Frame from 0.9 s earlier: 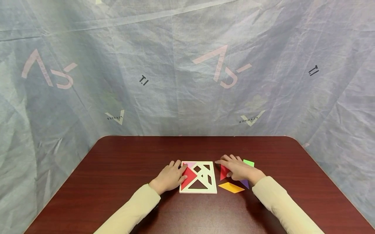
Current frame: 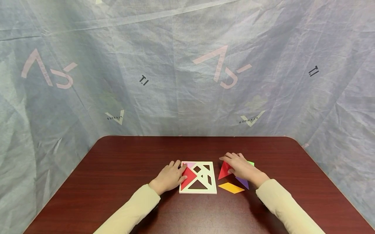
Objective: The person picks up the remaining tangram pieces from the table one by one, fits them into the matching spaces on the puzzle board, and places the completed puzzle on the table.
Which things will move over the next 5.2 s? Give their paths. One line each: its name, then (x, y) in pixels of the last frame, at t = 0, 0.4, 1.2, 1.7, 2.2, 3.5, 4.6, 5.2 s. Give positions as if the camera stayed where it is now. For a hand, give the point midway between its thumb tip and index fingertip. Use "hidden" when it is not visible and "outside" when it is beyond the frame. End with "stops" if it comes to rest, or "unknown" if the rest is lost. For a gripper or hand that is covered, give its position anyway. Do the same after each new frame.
large red tangram triangle: (225, 170) (225, 170) (225, 169) (225, 166) (221, 167) (206, 178) (198, 183) (196, 185)
right hand: (224, 166) (225, 166) (228, 162) (229, 160) (225, 161) (209, 171) (200, 177) (198, 179)

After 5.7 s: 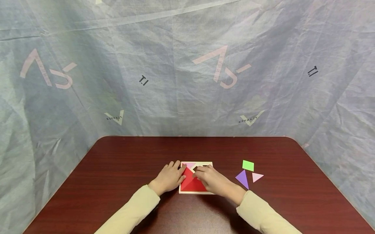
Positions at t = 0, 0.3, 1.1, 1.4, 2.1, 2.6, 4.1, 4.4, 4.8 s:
right hand: (196, 180) (196, 179) (198, 180) (198, 180) (198, 183) (199, 183) (217, 178) (220, 179) (225, 182)

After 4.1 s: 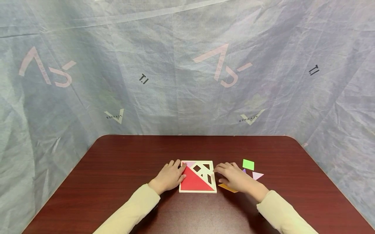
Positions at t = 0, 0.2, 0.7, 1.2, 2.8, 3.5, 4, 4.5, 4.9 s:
right hand: (217, 177) (221, 178) (225, 181) (227, 185) (231, 186) stops

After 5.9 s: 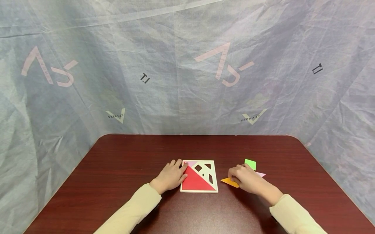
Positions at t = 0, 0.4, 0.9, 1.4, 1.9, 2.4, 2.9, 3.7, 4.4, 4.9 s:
orange tangram parallelogram: (232, 183) (231, 180) (229, 175) (226, 172) (223, 172) (217, 172) (211, 173) (210, 174) stops
right hand: (233, 181) (231, 177) (230, 174) (225, 170) (223, 167) (217, 167) (213, 168) (210, 170) stops

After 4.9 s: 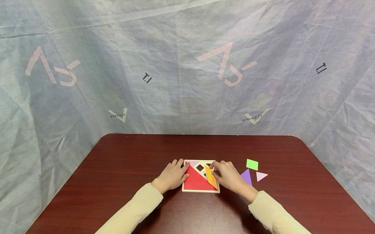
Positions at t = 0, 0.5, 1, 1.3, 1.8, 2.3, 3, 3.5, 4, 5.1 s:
right hand: (212, 172) (213, 172) (214, 174) (215, 175) (215, 175) (215, 176) (215, 178) (217, 175) (222, 172) (246, 165)

